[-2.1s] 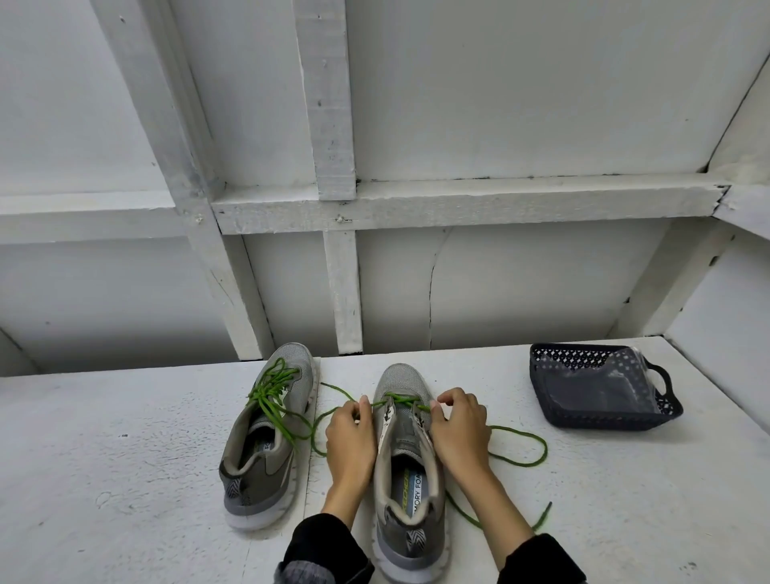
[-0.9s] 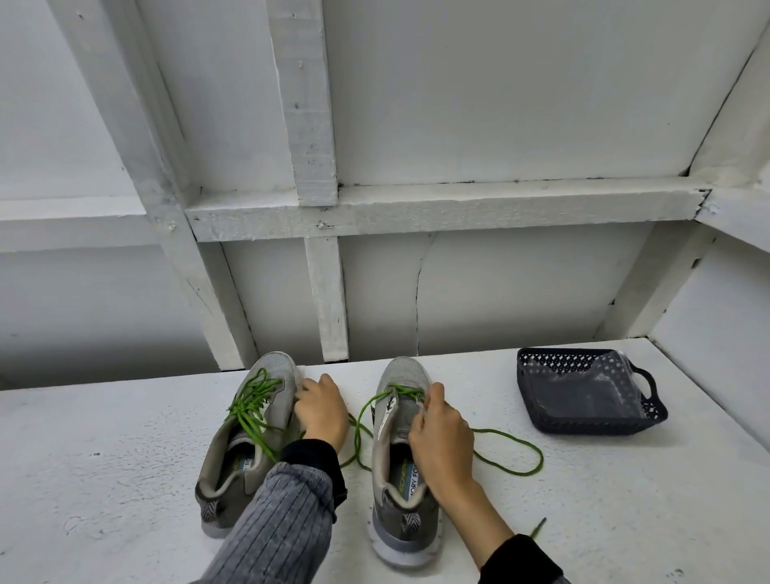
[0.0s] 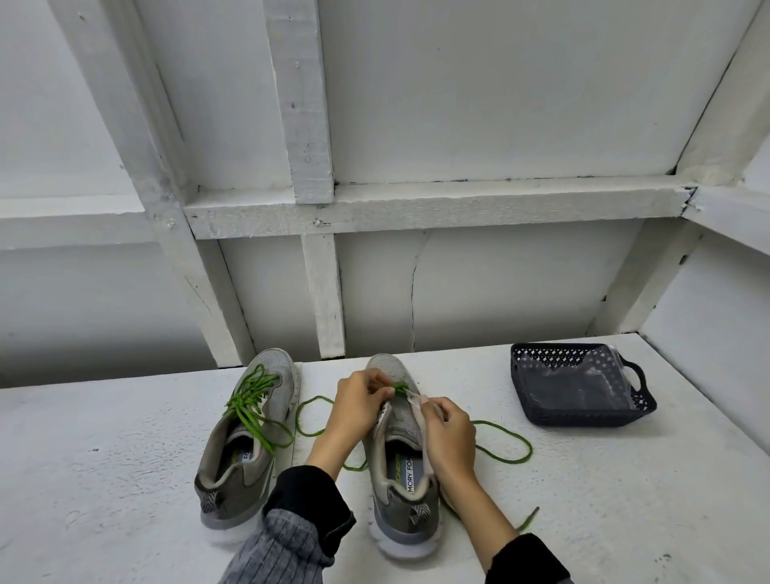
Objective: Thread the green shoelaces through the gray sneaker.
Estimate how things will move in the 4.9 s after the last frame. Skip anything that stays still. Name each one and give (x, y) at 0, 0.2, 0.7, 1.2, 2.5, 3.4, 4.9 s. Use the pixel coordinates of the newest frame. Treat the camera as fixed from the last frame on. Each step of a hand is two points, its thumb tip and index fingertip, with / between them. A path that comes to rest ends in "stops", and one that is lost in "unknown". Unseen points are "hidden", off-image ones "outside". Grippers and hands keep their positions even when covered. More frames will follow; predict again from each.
left hand: (389, 390)/(392, 384) (394, 394)/(398, 392) (392, 397)/(392, 396) (395, 397)/(392, 400) (391, 392)/(383, 382) (377, 421)/(358, 378) (371, 416)/(368, 386)
right hand: (423, 395)/(419, 412) (430, 399)/(428, 431) (425, 397)/(420, 426) (422, 397)/(417, 420) (428, 380)/(418, 390) (468, 325)/(464, 336) (408, 400)/(400, 399)

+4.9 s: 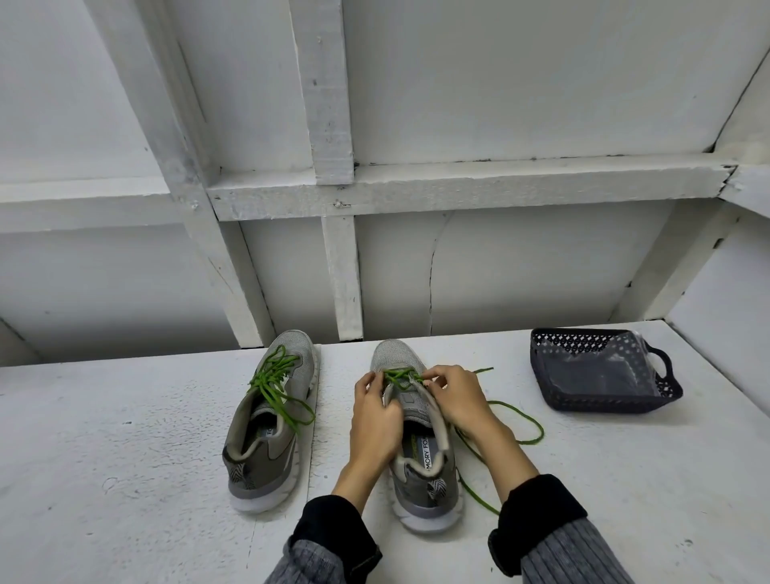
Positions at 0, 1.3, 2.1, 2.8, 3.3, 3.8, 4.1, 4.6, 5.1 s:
gray sneaker: (415, 435) (402, 422) stops
green shoelace: (419, 379) (418, 375) (412, 368) (410, 364) (407, 367) (407, 364) (413, 365) (401, 359) (418, 362)
left hand: (390, 397)/(387, 368) (374, 391)/(382, 380) (389, 379)/(380, 362) (395, 354)/(408, 371) (346, 318)/(354, 334) (369, 333)/(368, 353) (324, 309)/(333, 329) (384, 334)/(380, 357) (344, 346)/(358, 355)
right hand: (427, 382)/(419, 381) (435, 379)/(431, 373) (414, 351)/(411, 350) (415, 344)/(415, 346) (439, 359)/(441, 349) (419, 345)/(409, 353) (493, 365)/(482, 352) (400, 345)/(393, 362) (503, 342)/(487, 353)

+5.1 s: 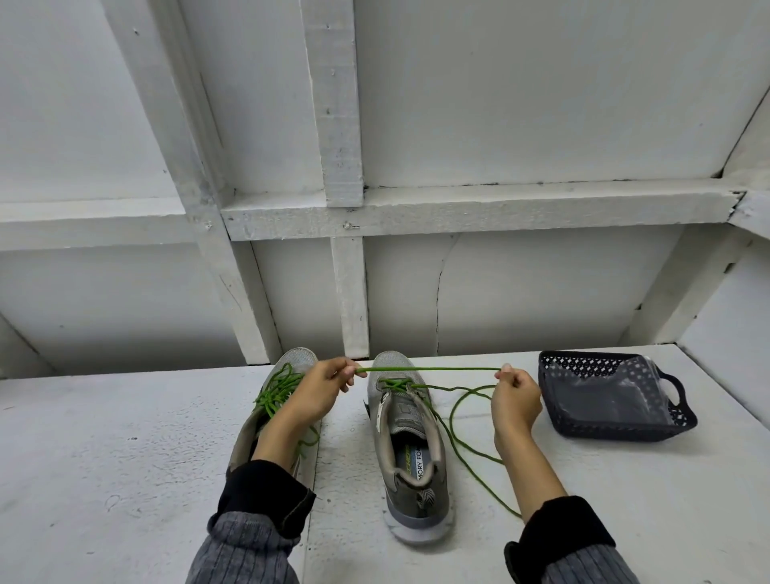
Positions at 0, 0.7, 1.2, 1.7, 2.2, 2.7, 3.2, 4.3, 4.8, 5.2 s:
green shoelace: (425, 384) (398, 386) (396, 385) (394, 390) (391, 388) (404, 389) stops
left hand: (350, 366)/(364, 376) (387, 373)/(385, 382) (380, 386)/(381, 395) (372, 397)/(380, 406) (378, 395)/(385, 395) (299, 354)/(308, 355) (359, 371)/(370, 387) (359, 371)/(366, 380) (302, 355)/(308, 352) (376, 384)/(382, 385)
right hand: (511, 365)/(494, 376) (402, 381)/(398, 377) (399, 379)/(399, 380) (392, 393)/(389, 398) (390, 390)/(388, 391) (410, 405)/(427, 404) (414, 406)/(428, 412) stops

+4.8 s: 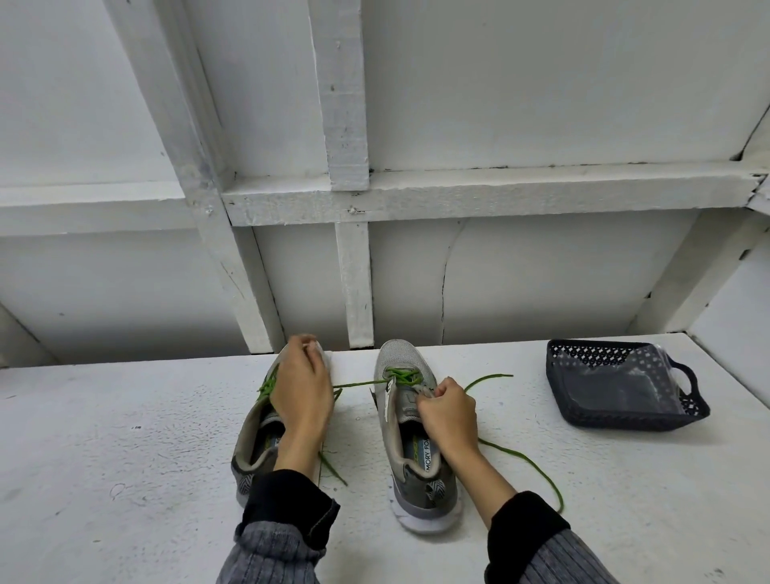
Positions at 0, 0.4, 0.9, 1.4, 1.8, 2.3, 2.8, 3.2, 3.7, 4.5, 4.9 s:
gray sneaker: (414, 435) (416, 434) (415, 434) (415, 434) (415, 434) (427, 422) stops
green shoelace: (403, 378) (405, 377) (403, 377) (404, 376) (406, 377) (408, 369) (408, 371) (412, 369) (431, 368) stops
left hand: (307, 343)/(313, 341) (382, 373)/(388, 374) (373, 377)/(374, 398) (379, 377)/(377, 397) (371, 396)/(364, 386) (355, 400)/(368, 403) (346, 449)/(349, 442) (384, 396)/(378, 402) (417, 367)/(428, 365) (439, 375)/(443, 373) (430, 380)/(426, 369)
right hand: (424, 397)/(434, 402) (424, 396)/(437, 402) (434, 367)/(434, 384) (438, 387)/(434, 394) (442, 375)/(442, 380) (442, 376)/(444, 373) (445, 381)/(449, 377) (442, 384)/(444, 380) (456, 382)/(449, 398) (456, 372)/(440, 382) (459, 390)/(444, 374)

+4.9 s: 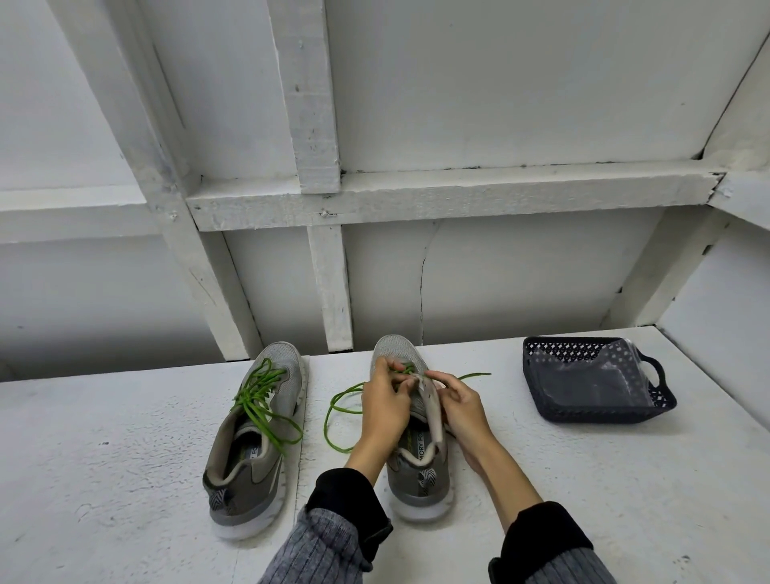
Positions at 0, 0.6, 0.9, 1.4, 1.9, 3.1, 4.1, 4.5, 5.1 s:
gray sneaker: (411, 426) (411, 426) (410, 427) (409, 427) (409, 426) (385, 429) stops
green shoelace: (409, 371) (407, 370) (422, 374) (417, 376) (405, 374) (393, 377) (415, 392) (409, 387) (417, 385)
left hand: (408, 382)/(403, 372) (415, 394)/(409, 380) (406, 391)/(391, 370) (390, 388)/(379, 390) (386, 391)/(378, 391) (361, 388)/(355, 389) (357, 392)/(368, 369) (357, 393)/(367, 369) (369, 393)/(374, 370)
right hand: (437, 391)/(422, 375) (432, 372)/(429, 375) (456, 312)/(452, 314) (448, 386)/(437, 388) (429, 383)/(424, 388) (407, 390)/(404, 393) (445, 375)/(449, 384) (422, 405)/(438, 396) (423, 366)/(408, 363)

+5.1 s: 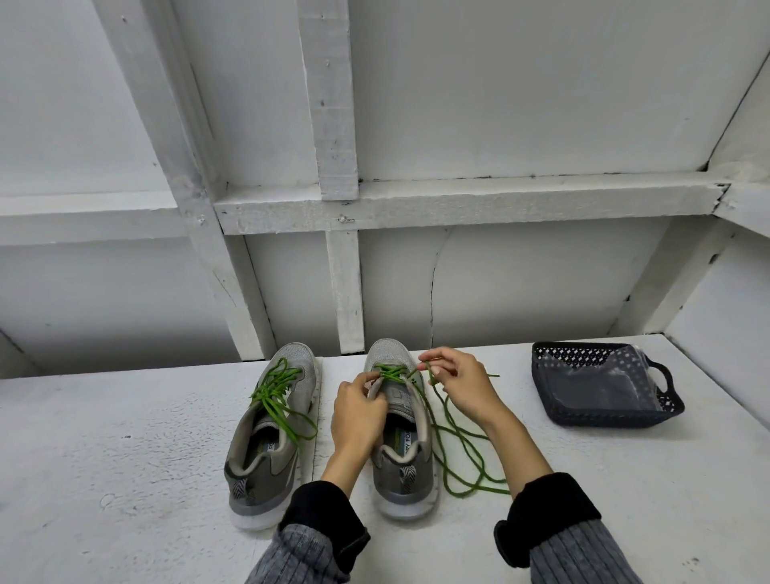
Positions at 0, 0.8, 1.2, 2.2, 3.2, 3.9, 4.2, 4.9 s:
green shoelace: (430, 385) (421, 378) (415, 376) (416, 377) (402, 376) (406, 377) (411, 382) (388, 376)
left hand: (382, 392)/(387, 370) (417, 377)/(414, 376) (357, 343)/(361, 350) (359, 328)/(353, 356) (383, 369)/(388, 375) (386, 378)/(379, 374) (365, 380)/(375, 380) (362, 384)/(370, 389)
right hand: (435, 367)/(420, 363) (418, 353)/(420, 358) (441, 364)/(442, 377) (487, 348)/(472, 362) (406, 371)/(403, 373) (407, 373)/(412, 377) (423, 360)/(427, 370) (384, 384)/(381, 385)

